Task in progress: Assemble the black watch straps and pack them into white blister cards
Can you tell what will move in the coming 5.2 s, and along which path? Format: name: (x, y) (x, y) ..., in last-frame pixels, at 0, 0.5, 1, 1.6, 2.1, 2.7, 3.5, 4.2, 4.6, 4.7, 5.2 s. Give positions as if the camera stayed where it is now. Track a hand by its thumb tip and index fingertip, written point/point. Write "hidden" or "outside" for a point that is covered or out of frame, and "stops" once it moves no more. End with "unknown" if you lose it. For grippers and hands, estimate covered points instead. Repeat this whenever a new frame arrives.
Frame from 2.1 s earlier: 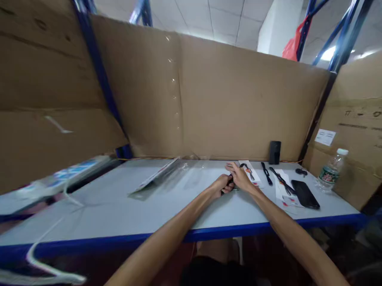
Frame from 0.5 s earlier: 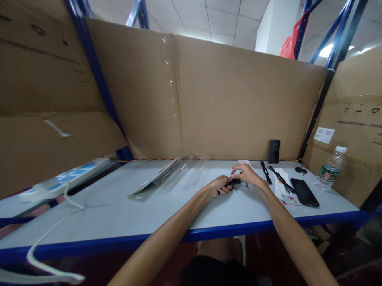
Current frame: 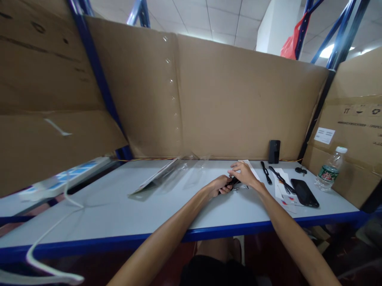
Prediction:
black watch strap: (233, 181) (233, 181) (233, 181) (233, 182) (232, 181) (232, 181) (232, 181) (232, 180) (227, 160) (229, 162) (231, 164)
left hand: (233, 180)/(230, 182) (232, 180)/(230, 182) (232, 180)/(230, 183) (234, 179)/(231, 182) (232, 180)/(230, 181) (232, 181)/(230, 181) (232, 181)/(230, 182) (234, 179)/(231, 180) (226, 164)/(224, 166) (229, 165)/(227, 167) (229, 169)/(231, 170)
right hand: (229, 171)/(230, 175) (229, 171)/(231, 175) (229, 171)/(231, 177) (228, 172)/(230, 176) (228, 171)/(230, 176) (228, 171)/(230, 176) (229, 171)/(233, 178) (230, 168)/(232, 173) (239, 160)/(236, 165) (236, 161)/(233, 167) (234, 162)/(233, 170)

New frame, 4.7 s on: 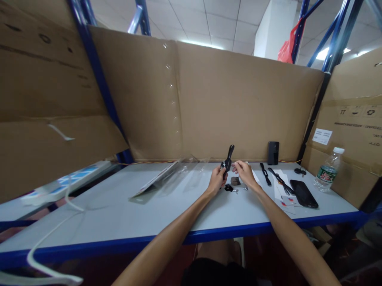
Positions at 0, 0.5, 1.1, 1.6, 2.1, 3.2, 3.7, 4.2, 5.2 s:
black watch strap: (228, 164) (230, 165) (230, 165) (230, 163) (232, 166) (242, 165) (259, 160) (259, 168) (256, 169)
left hand: (229, 166)/(226, 169) (229, 171)/(230, 171) (228, 173)/(232, 165) (227, 173)/(230, 163) (226, 176)/(231, 168) (218, 169)/(220, 169) (218, 175)/(222, 173) (239, 184)/(245, 181) (215, 163)/(217, 162)
right hand: (235, 163)/(232, 168) (233, 163)/(232, 171) (232, 167)/(231, 174) (232, 166)/(231, 172) (231, 164)/(231, 171) (244, 170)/(245, 171) (258, 165)/(258, 166) (261, 173)/(261, 172) (245, 169)/(243, 170)

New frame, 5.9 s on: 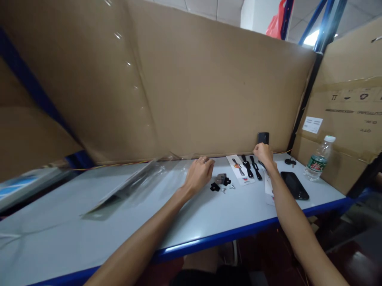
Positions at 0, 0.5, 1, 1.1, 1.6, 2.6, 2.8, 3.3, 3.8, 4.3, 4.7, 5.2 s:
black watch strap: (256, 168) (256, 168) (255, 161) (243, 154) (206, 176) (195, 169) (198, 169) (199, 170) (201, 168) (204, 168) stops
small black mount piece: (215, 188) (215, 188) (215, 188) (215, 188) (215, 188) (215, 171) (222, 166) (222, 175) (221, 176) (220, 169) (219, 170) (222, 166)
left hand: (212, 165)/(214, 164) (211, 169)/(214, 169) (210, 166)/(215, 166) (213, 165)/(217, 164) (212, 162)/(216, 170) (201, 164)/(203, 164) (201, 164)/(205, 165) (202, 164)/(206, 167) (204, 165)/(208, 165) (204, 162)/(211, 167) (206, 162)/(209, 170) (205, 162)/(211, 167)
right hand: (255, 151)/(254, 151) (252, 165)/(253, 162) (249, 159)/(251, 157) (242, 156)/(244, 156) (212, 167)/(213, 173) (215, 173)/(219, 171) (223, 165)/(225, 168) (223, 180)/(221, 172) (219, 179)/(225, 176) (218, 167)/(221, 165) (217, 166)/(221, 168) (221, 164)/(222, 161)

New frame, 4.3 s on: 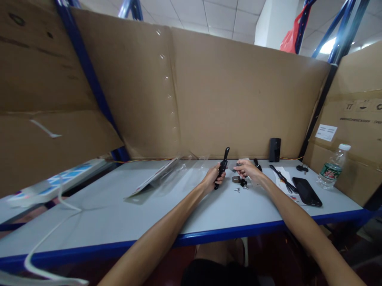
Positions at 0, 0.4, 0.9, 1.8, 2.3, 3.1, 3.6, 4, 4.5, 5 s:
black watch strap: (223, 167) (225, 167) (223, 167) (230, 168) (230, 166) (227, 168) (228, 171) (231, 174) (230, 173) (232, 170)
left hand: (220, 163)/(226, 168) (222, 163)/(224, 170) (221, 163)/(226, 167) (233, 167)/(229, 173) (233, 167)/(229, 171) (229, 168)/(226, 172) (227, 171)/(228, 174) (232, 173)/(233, 175) (229, 168)/(233, 170) (232, 166)/(233, 172)
right hand: (232, 168)/(235, 167) (232, 167)/(235, 169) (235, 166)/(236, 163) (233, 167)/(235, 165) (231, 165)/(234, 168) (242, 177)/(245, 175) (237, 164)/(238, 163) (231, 165)/(234, 165) (231, 165)/(234, 167) unknown

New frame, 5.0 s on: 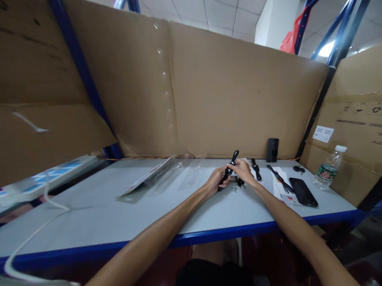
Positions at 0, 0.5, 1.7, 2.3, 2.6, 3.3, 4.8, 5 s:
black watch strap: (229, 169) (230, 167) (231, 166) (221, 163) (223, 165) (227, 179) stops
small black mount piece: (229, 170) (230, 168) (231, 167) (221, 163) (223, 165) (228, 178) stops
left hand: (229, 166)/(230, 171) (233, 167)/(230, 172) (232, 166)/(229, 171) (223, 162)/(220, 167) (225, 165)/(222, 168) (231, 178)/(229, 179) stops

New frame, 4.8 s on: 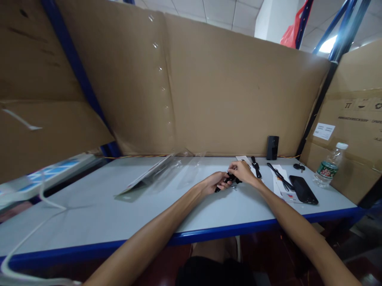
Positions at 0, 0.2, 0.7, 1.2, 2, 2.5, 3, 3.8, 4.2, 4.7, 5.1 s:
left hand: (230, 178)/(228, 177) (230, 178)/(229, 177) (231, 173)/(229, 175) (230, 172)/(229, 177) (228, 168)/(229, 176) unknown
right hand: (229, 171)/(228, 171) (229, 171)/(229, 171) (230, 169)/(229, 172) (232, 168)/(228, 169) (230, 171)/(230, 172) (227, 171)/(230, 176) (227, 167)/(230, 175) (231, 162)/(233, 170) (233, 161)/(233, 167) (230, 164)/(231, 170) (230, 164)/(232, 171)

